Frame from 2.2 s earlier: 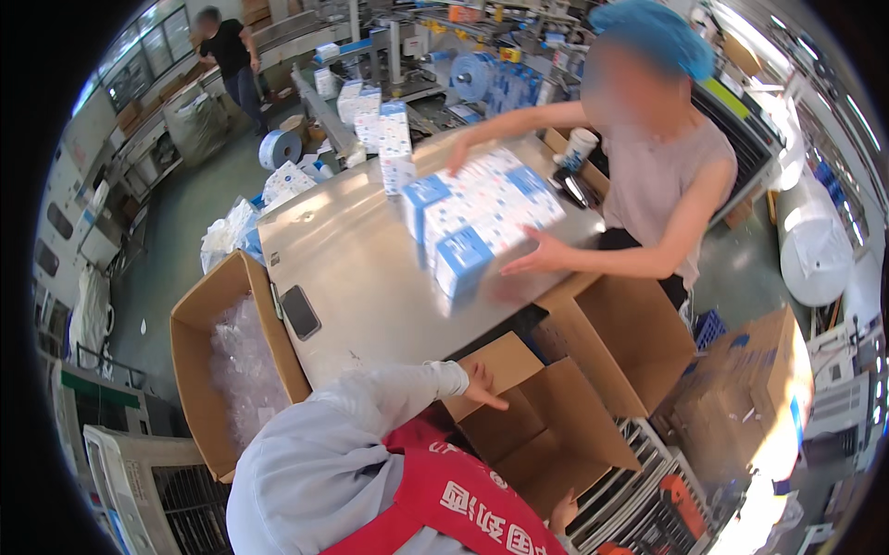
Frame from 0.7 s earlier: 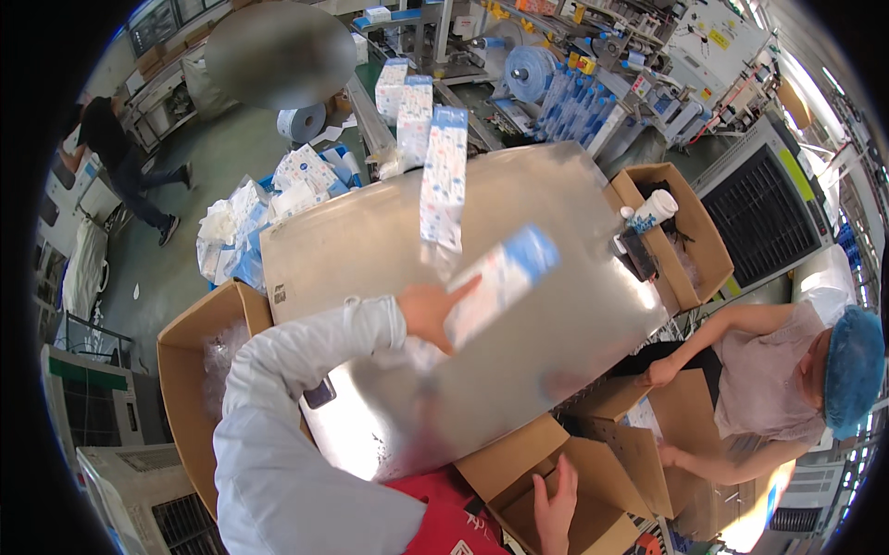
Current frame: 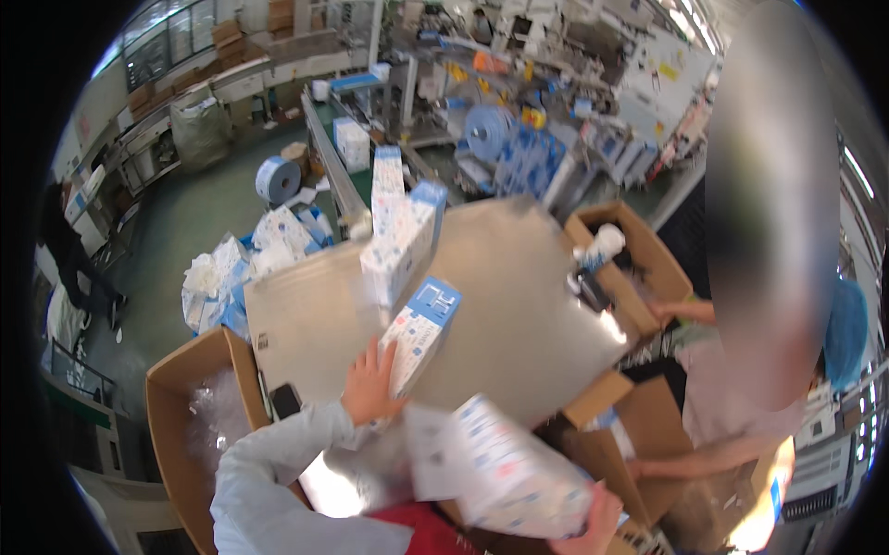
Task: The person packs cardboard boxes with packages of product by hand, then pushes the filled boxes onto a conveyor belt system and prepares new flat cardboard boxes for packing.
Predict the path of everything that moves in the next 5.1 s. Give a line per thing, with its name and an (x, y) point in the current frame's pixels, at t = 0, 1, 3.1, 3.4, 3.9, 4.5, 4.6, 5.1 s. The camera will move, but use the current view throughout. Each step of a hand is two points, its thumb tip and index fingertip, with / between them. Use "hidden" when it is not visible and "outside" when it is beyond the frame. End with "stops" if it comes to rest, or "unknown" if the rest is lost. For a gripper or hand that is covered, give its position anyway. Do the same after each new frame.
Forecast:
blue and white tissue pack: (514, 472) (488, 521) (501, 531) (501, 531) (501, 531) hidden hidden hidden
blue and white tissue pack: (417, 333) outside (490, 551) (490, 551) (490, 551) hidden hidden hidden
blue and white tissue pack: (403, 243) (403, 243) (539, 528) (530, 521) (533, 521) hidden hidden hidden
small clear plastic packet: hidden hidden (206, 443) (466, 533) (503, 534) hidden hidden hidden
left hand: (399, 395)/(396, 342) outside (209, 462)/(196, 454) (461, 544)/(466, 518) (508, 525)/(498, 533) (239, 479)/(211, 471) (250, 474)/(229, 463) outside
right hand: (557, 513)/(604, 478) (490, 545)/(514, 522) (540, 552)/(549, 531) (526, 541)/(536, 520) outside/(550, 548) (499, 501)/(494, 496) (461, 498)/(453, 489) (448, 534)/(441, 516)

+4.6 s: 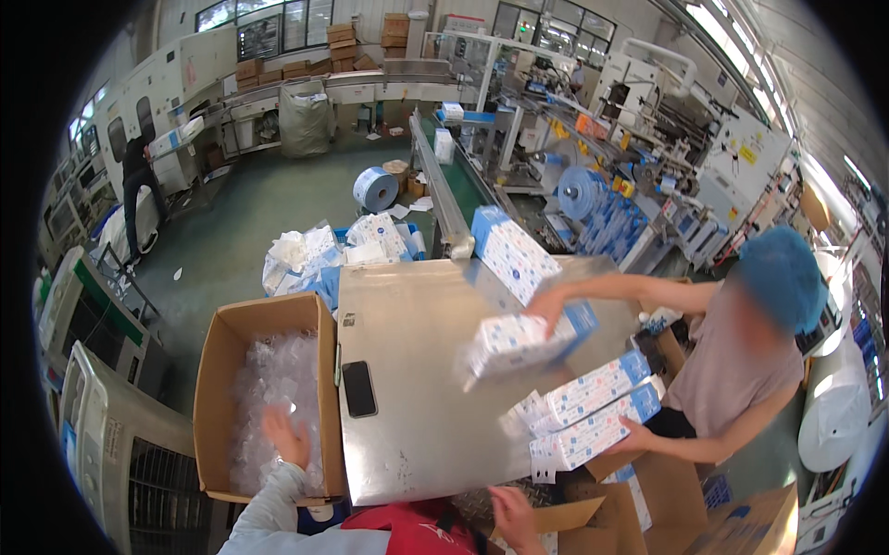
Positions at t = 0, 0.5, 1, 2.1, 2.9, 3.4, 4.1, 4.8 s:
blue and white tissue pack: (514, 254) (514, 254) (514, 254) (492, 292) (419, 330) (407, 349) (452, 391) (451, 394)
blue and white tissue pack: (443, 144) (443, 144) (443, 144) (443, 144) (428, 246) (407, 305) (489, 392) (502, 404)
blue and white tissue pack: hidden hidden hidden (446, 160) (446, 160) (518, 284) (517, 447) (526, 454)
left hand: (298, 425)/(283, 407) outside unknown
right hand: (500, 500)/(496, 490) (477, 529)/(476, 511) outside/(500, 542) (515, 315)/(524, 264) (458, 424)/(478, 393) (516, 302)/(543, 279) (521, 461)/(515, 459) (510, 467)/(513, 456)

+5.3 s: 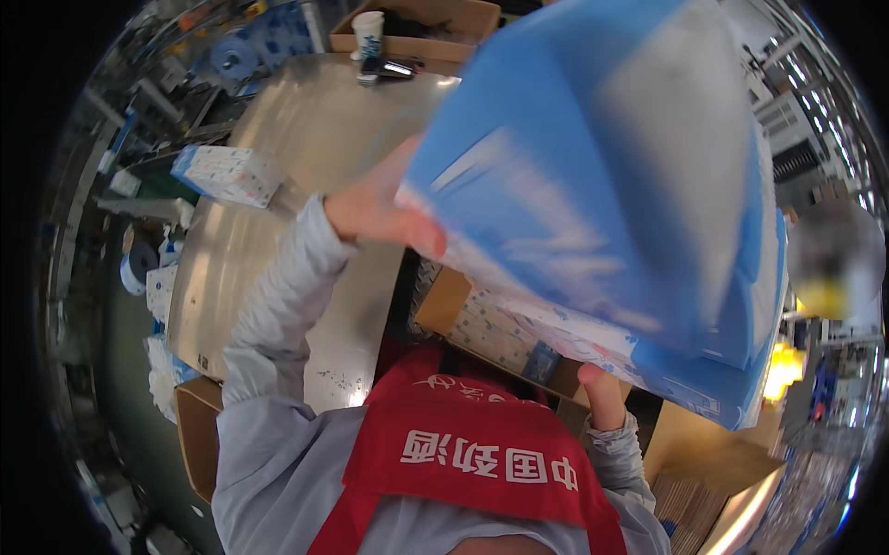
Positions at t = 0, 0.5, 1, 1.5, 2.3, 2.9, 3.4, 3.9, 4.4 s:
brown cardboard box: (507, 340) (547, 319) (516, 297) (516, 298) (525, 312) (620, 286) (699, 294) (727, 319) (727, 319)
brown cardboard box: hidden hidden hidden hidden hidden hidden hidden (757, 512) (728, 546)
blue and white tissue pack: (583, 180) (596, 277) (545, 292) (545, 288) hidden hidden hidden hidden hidden
blue and white tissue pack: (639, 298) (574, 314) (527, 320) (528, 317) hidden hidden hidden hidden hidden
blue and white tissue pack: (653, 364) (568, 347) (513, 355) (513, 349) hidden hidden hidden hidden hidden
left hand: (448, 259)/(498, 163) (566, 304)/(580, 275) (511, 326)/(525, 287) (452, 320)/(429, 277) (493, 309)/(470, 273) (557, 292)/(529, 281) (648, 271)/(630, 255) (556, 337)/(562, 322) (489, 324)/(497, 307)
right hand: (538, 387)/(548, 332) (635, 401)/(630, 393) (587, 322)/(612, 305) (576, 350)/(575, 321) (549, 356)/(558, 333) (648, 278)/(655, 266) (691, 299)/(703, 290) (714, 472)/(742, 473) (707, 505)/(730, 495)

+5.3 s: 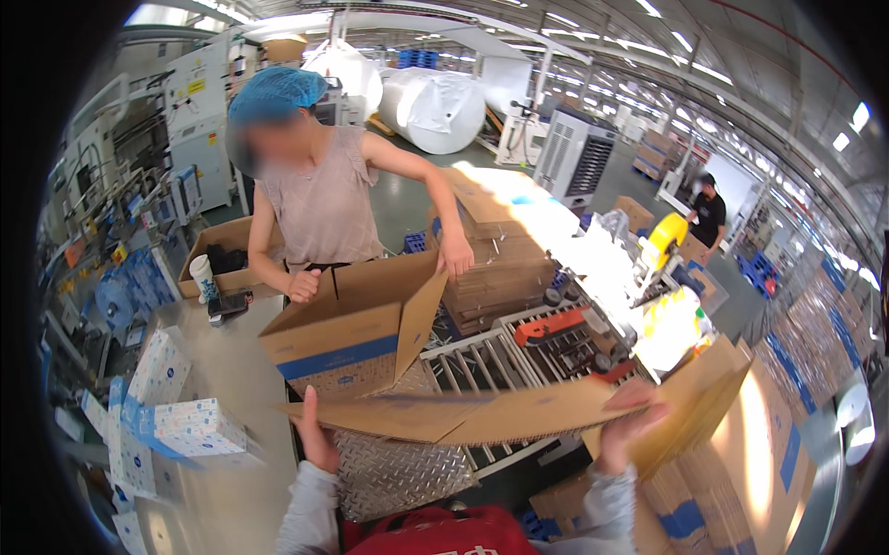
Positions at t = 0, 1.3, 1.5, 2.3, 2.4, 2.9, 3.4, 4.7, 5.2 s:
brown cardboard box: (465, 413) (413, 455) (415, 457) (350, 447) (389, 441) (424, 446) (410, 452) (270, 450) (270, 450)
left hand: (309, 396)/(307, 386) (413, 483)/(381, 442) (441, 487)/(431, 494) (298, 453)/(288, 440) (311, 465)/(317, 458) (367, 474)/(348, 459) (359, 482)/(325, 461) (226, 546)/(232, 554) (143, 407)/(122, 408)
right hand: (668, 408)/(617, 410) (439, 418)/(426, 371) (450, 430)/(435, 393) (464, 409)/(464, 408) (495, 409)/(490, 411) (395, 492)/(387, 466) (479, 449)/(502, 440) (307, 529)/(296, 516) (318, 520)/(308, 507)

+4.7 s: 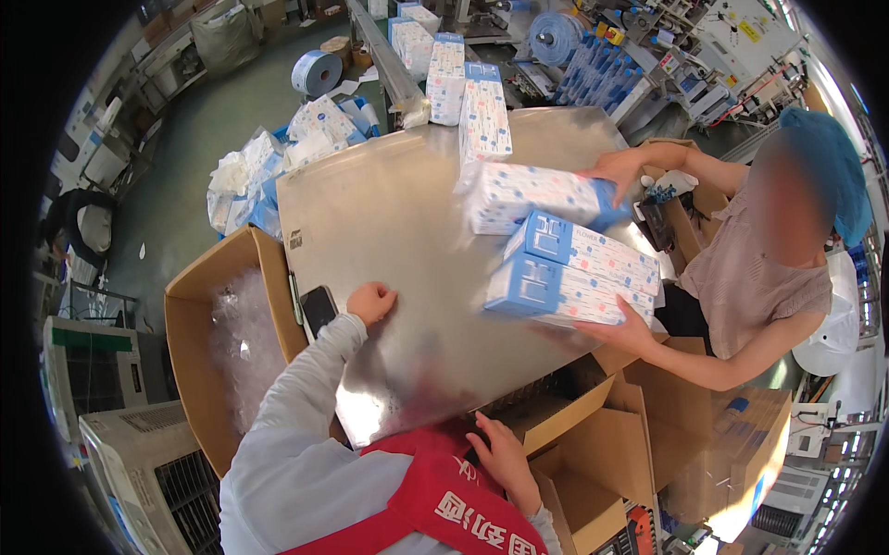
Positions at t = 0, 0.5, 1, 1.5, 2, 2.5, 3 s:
blue and white tissue pack: (485, 118) (501, 125) (485, 327) (628, 438) outside (523, 469) (510, 458)
blue and white tissue pack: (446, 79) (446, 79) (483, 150) (464, 270) (604, 512) (490, 471) (490, 471)
blue and white tissue pack: (411, 46) (411, 46) (411, 46) (411, 46) (411, 46) (411, 46) (454, 225)
left hand: (394, 291)/(385, 296) (527, 157)/(508, 120) (484, 204)/(485, 141) (448, 273)/(444, 218) (574, 497)/(610, 484) (518, 458)/(525, 447) (477, 314)/(472, 314)
right hand: (471, 437)/(480, 416) (483, 444)/(494, 426) (503, 332)/(492, 277) (631, 489)/(691, 486) outside (503, 464)/(531, 444) (546, 443)/(554, 430)

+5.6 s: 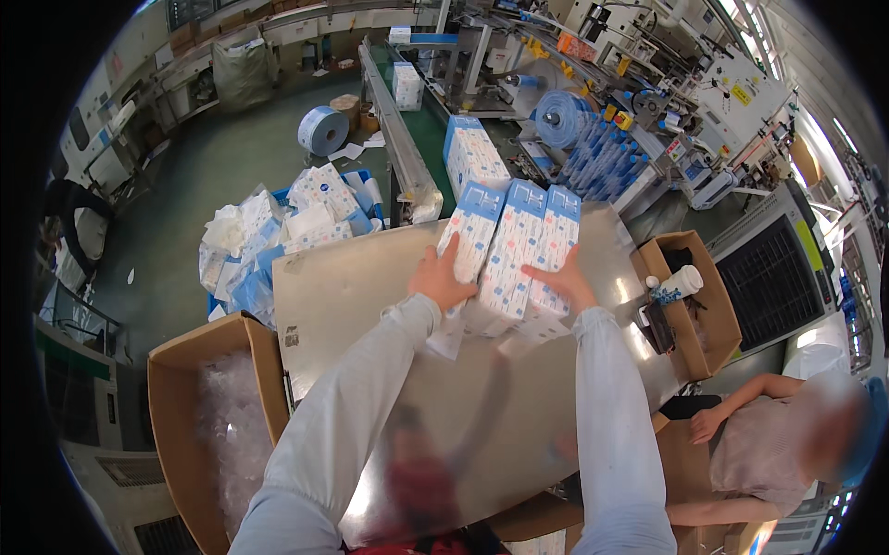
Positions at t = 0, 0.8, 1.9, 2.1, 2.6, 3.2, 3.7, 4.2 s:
blue and white tissue pack: (463, 250) (400, 458) outside outside outside outside outside (567, 553)
blue and white tissue pack: (508, 257) (456, 474) hidden hidden hidden hidden outside outside
blue and white tissue pack: (553, 257) (511, 481) outside outside outside outside outside outside
left hand: (471, 286)/(453, 233) (401, 476)/(382, 440) outside outside outside outside outside (522, 542)/(549, 539)
right hand: (527, 269)/(576, 248) (512, 486)/(517, 470) outside outside outside outside outside outside

